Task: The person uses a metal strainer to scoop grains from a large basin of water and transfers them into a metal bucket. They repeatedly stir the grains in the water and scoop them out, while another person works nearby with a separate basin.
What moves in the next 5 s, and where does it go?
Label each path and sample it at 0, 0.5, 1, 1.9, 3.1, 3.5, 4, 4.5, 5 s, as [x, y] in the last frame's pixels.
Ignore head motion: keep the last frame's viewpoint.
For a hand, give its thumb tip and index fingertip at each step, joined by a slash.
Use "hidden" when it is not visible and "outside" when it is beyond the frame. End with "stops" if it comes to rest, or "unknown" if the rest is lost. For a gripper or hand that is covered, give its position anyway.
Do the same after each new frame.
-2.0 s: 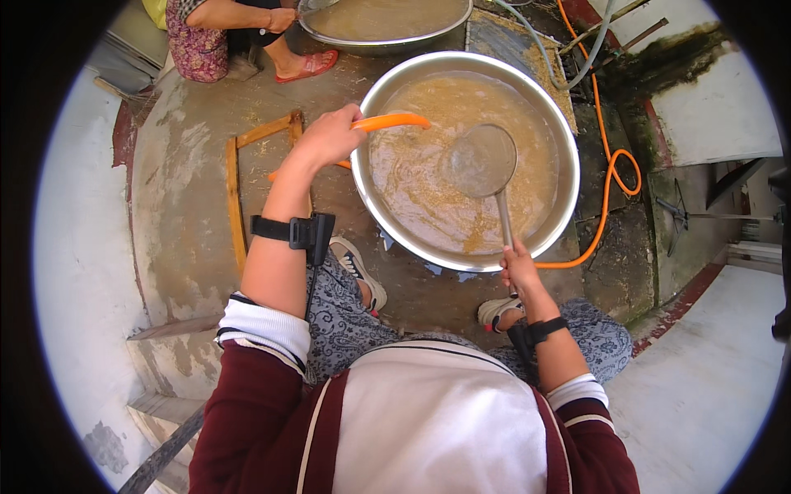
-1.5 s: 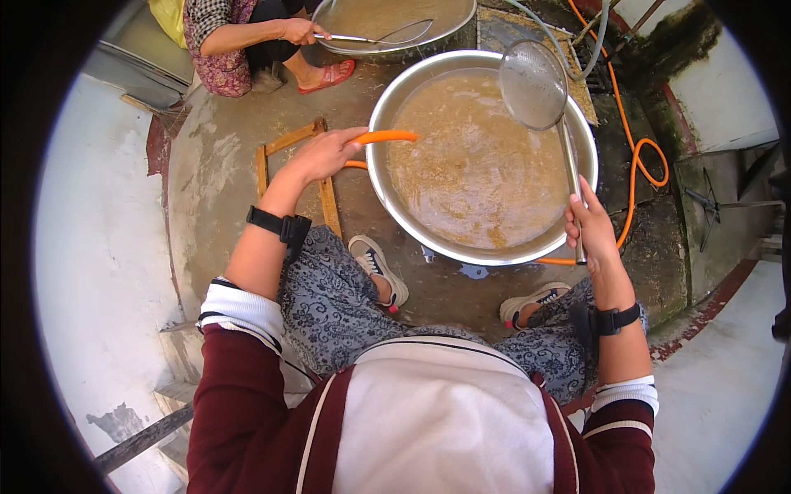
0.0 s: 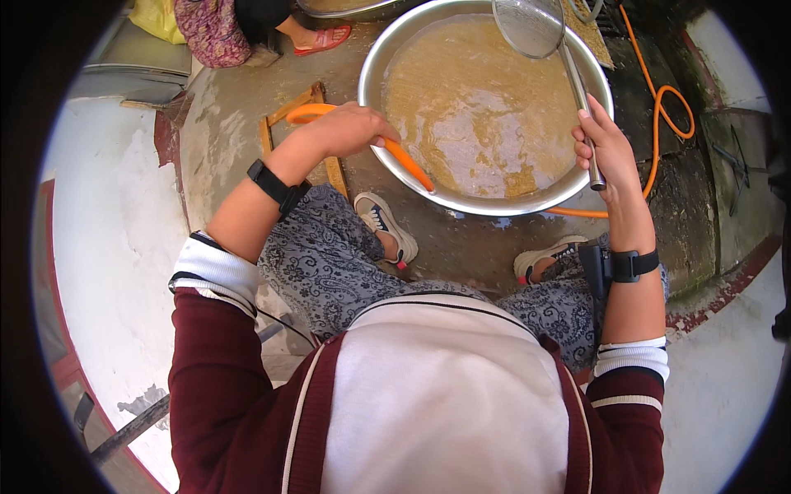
long-handled metal mesh strainer: [531, 27] [581, 33] [643, 25] [660, 30] [618, 8] [608, 9] [612, 31] [601, 27] [595, 35]
orange hose: [398, 153] [493, 155] [546, 132] [484, 30] [362, 33] [340, 84] [402, 124] [434, 106] [433, 89]
left hand: [380, 141]/[395, 138] [478, 149]/[491, 146] [538, 133]/[548, 126] [529, 32]/[533, 22] [342, 40]/[350, 29] [319, 96]/[329, 77] [379, 138]/[388, 116] [417, 127]/[422, 102] [418, 113]/[421, 86]
right hand: [581, 110]/[587, 97] [611, 111]/[613, 98] [658, 126]/[660, 114] [672, 143]/[673, 135] [647, 113]/[648, 105] [633, 107]/[634, 97] [632, 108]/[628, 115] [626, 107]/[622, 114] [615, 111]/[614, 118]

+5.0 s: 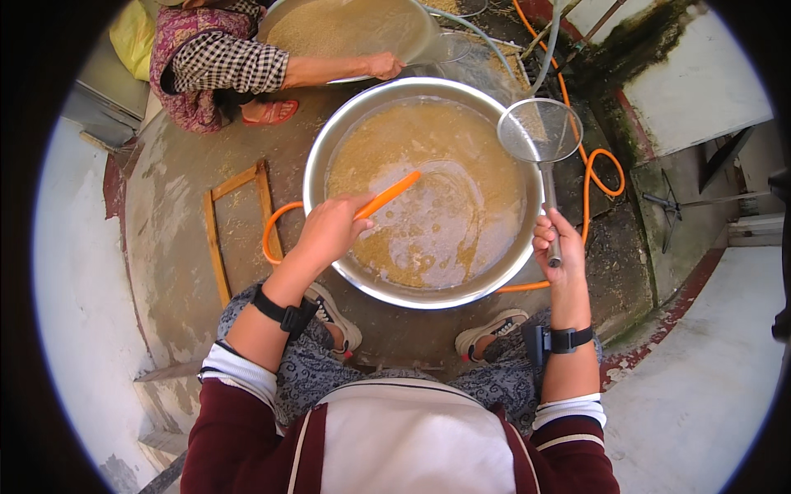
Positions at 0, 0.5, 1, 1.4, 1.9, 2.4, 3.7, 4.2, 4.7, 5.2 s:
long-handled metal mesh strainer: [540, 133] [538, 135] [541, 135] [549, 131] [531, 118] [476, 185] [474, 224] [486, 182] [456, 136] [377, 138]
orange hose: [383, 198] [385, 193] [392, 193] [392, 193] [379, 197] [361, 200] [352, 199] [349, 201] [351, 203] [349, 209]
left hand: [369, 224]/[372, 194] [356, 220]/[361, 191] [359, 219]/[366, 193] [359, 223]/[365, 193] [350, 226]/[357, 197] [342, 225]/[344, 203] [338, 224]/[338, 201] [335, 227]/[336, 199] [338, 231]/[338, 203] [336, 237]/[337, 210]
right hand: [552, 208]/[551, 214] [524, 209]/[521, 209] [524, 210]/[520, 209] [532, 207]/[525, 210] [516, 229]/[513, 230] [507, 317]/[502, 313] [506, 302]/[499, 304] [502, 241]/[499, 245] [455, 192]/[455, 199] [408, 214]/[411, 214]

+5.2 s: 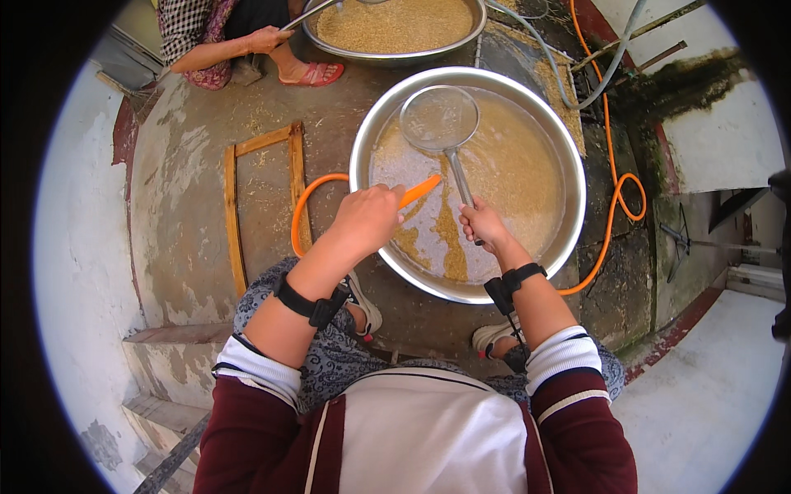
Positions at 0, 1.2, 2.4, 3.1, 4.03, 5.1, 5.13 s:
long-handled metal mesh strainer: [440, 122] [466, 121] [557, 171] [493, 150] [546, 184] [440, 122] [435, 125]
right hand: [459, 206]/[461, 206] [472, 208]/[471, 206] [528, 254]/[530, 249] [484, 246]/[488, 236] [533, 257]/[523, 251] [461, 216]/[461, 206] [462, 221]/[462, 209]

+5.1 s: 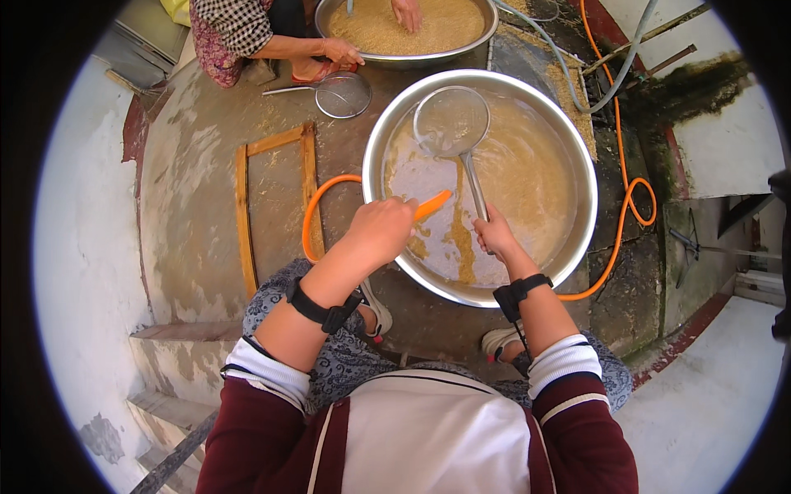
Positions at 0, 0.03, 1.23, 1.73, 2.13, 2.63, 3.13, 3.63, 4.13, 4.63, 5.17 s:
long-handled metal mesh strainer: [452, 125] [448, 127] [534, 250] [557, 193] [524, 134] [491, 122] [573, 158] [501, 124] [531, 142] [564, 197] [532, 216]
orange hose: [428, 207] [427, 208] [417, 179] [414, 182] [417, 185] stops
left hand: [406, 234]/[410, 208] [407, 234]/[411, 208] [395, 202]/[400, 173] [393, 206]/[399, 182] [397, 211]/[395, 193] [399, 213]/[400, 191] [398, 216]/[398, 195] [399, 213]/[397, 196] [396, 216]/[401, 191] stops
right hand: [473, 219]/[474, 209] [474, 224]/[474, 212] [539, 342]/[532, 332] [549, 255]/[552, 260] [512, 202]/[515, 203] [505, 232]/[506, 219] [544, 247]/[562, 236] [495, 211]/[498, 206] [520, 210]/[515, 206] [548, 277]/[547, 272] [533, 316]/[523, 303]

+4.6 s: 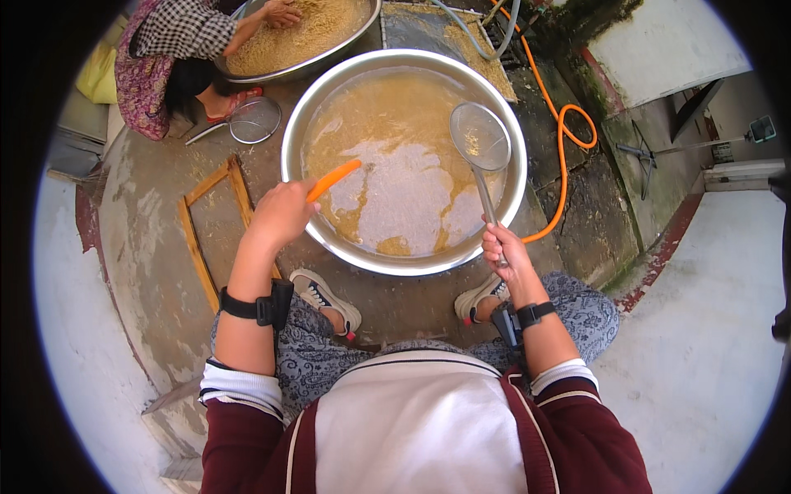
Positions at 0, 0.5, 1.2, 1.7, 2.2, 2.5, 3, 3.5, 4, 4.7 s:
long-handled metal mesh strainer: [480, 141] [450, 169] [514, 68] [484, 66] outside outside [608, 41] [463, 107] [420, 155] [414, 133]
orange hose: [330, 179] [328, 181] [342, 187] [356, 199] [366, 193] [401, 217] [366, 268] [337, 280] [356, 278] [356, 278]
left hand: [314, 206]/[314, 187] [312, 207]/[312, 182] [325, 215]/[326, 194] [339, 225]/[337, 197] [352, 224]/[352, 195] [383, 239]/[394, 216] [411, 270]/[415, 257] [417, 256]/[411, 235] [332, 179]/[322, 140] [344, 190]/[338, 161]
right hand: [489, 223]/[487, 219] [485, 266]/[472, 256] [529, 166]/[533, 153] [496, 88]/[496, 76] [522, 77]/[513, 76] [606, 108]/[582, 96] [685, 229]/[663, 201] [503, 218]/[490, 212] [438, 219]/[429, 224] [450, 204]/[444, 209]

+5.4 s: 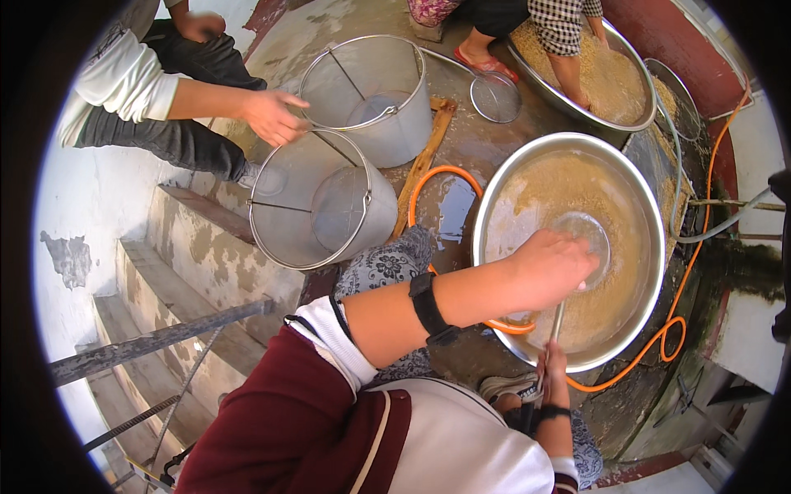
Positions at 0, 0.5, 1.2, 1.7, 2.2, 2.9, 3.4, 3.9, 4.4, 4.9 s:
long-handled metal mesh strainer: [586, 238] [598, 261] [580, 237] [626, 279] [561, 283] [605, 256] [610, 237] [506, 100] [372, 85] [425, 27]
left hand: [573, 286]/[582, 269] [575, 291]/[579, 276] [560, 266]/[577, 239] [557, 264]/[573, 238] [552, 271]/[569, 246] [557, 259]/[550, 252] [589, 294]/[608, 282] [595, 302]/[611, 292] [583, 268]/[602, 255] [582, 263]/[603, 247]
right hand: [558, 335]/[548, 343] [566, 344]/[557, 354] [553, 316]/[548, 324] [583, 349]/[593, 352] [538, 312]/[541, 317] [559, 348]/[561, 344] [564, 349]/[565, 345] [529, 264]/[527, 269] [434, 158]/[445, 142] [473, 164]/[464, 156]

